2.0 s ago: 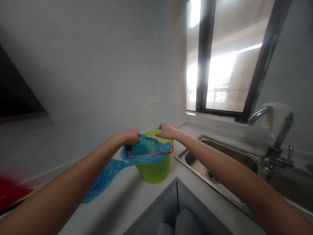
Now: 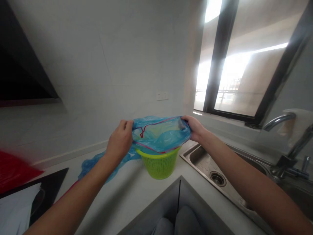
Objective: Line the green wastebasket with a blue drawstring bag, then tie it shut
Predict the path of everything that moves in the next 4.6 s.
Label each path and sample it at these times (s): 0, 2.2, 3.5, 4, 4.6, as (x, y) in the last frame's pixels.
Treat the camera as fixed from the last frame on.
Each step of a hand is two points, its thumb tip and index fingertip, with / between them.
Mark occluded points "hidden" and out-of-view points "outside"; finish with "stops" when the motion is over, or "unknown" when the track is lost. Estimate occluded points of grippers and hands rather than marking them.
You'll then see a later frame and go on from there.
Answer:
blue drawstring bag: (160, 135) (157, 140) (161, 144) stops
left hand: (129, 132)/(134, 126) (139, 141)/(138, 141) (146, 166)/(147, 165) (143, 137)/(142, 140) (141, 135)/(140, 136)

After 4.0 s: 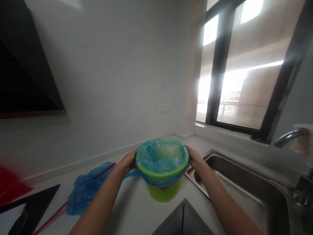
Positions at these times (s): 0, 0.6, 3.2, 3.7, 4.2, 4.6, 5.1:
blue drawstring bag: (162, 161) (161, 159) (158, 164) (157, 164) (160, 162) stops
green plastic wastebasket: (163, 180) (161, 179) (157, 187) (158, 189) (161, 185) (163, 187) (163, 187)
right hand: (182, 147)/(181, 149) (187, 146)/(187, 147) (184, 162)/(190, 172) (184, 159)/(185, 169) (183, 153)/(189, 168) (175, 144)/(175, 147) (174, 141)/(175, 144)

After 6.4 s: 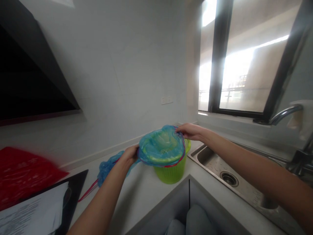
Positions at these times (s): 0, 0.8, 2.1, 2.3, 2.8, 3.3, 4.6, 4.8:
blue drawstring bag: (162, 146) (162, 149) (165, 137) (167, 136) (169, 136) (168, 140) (164, 136) (162, 136)
right hand: (174, 133)/(175, 130) (186, 125)/(187, 121) (205, 126)/(207, 123) (209, 122)/(212, 119) (203, 126)/(201, 114) (199, 129)/(197, 130) (198, 119)/(197, 114) (197, 119)/(195, 114)

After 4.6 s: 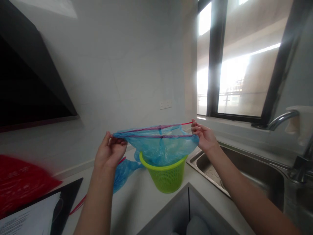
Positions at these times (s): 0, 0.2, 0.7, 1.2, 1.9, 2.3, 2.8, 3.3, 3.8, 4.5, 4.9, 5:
blue drawstring bag: (161, 143) (160, 143) (161, 145) (161, 144) (164, 150) (164, 155) (165, 155) (167, 155) (167, 156) (162, 155) (160, 152) (158, 151)
left hand: (110, 133)/(109, 138) (112, 132)/(111, 135) (135, 131)/(134, 123) (125, 138)/(122, 134) (143, 132)/(139, 122) (167, 140)/(167, 142) (167, 139)/(163, 140) (169, 144)/(167, 140) (167, 144)/(167, 144) (163, 142)/(165, 144) (154, 136)/(154, 135) (144, 134)/(143, 132)
right hand: (196, 125)/(195, 120) (194, 125)/(193, 119) (191, 125)/(192, 119) (199, 121)/(197, 119) (186, 126)/(188, 119) (166, 136)/(166, 137) (164, 135)/(166, 146) (164, 134)/(165, 137) (165, 135)/(165, 137) (168, 139)/(162, 143) (167, 140)/(166, 146) (175, 142)/(176, 149)

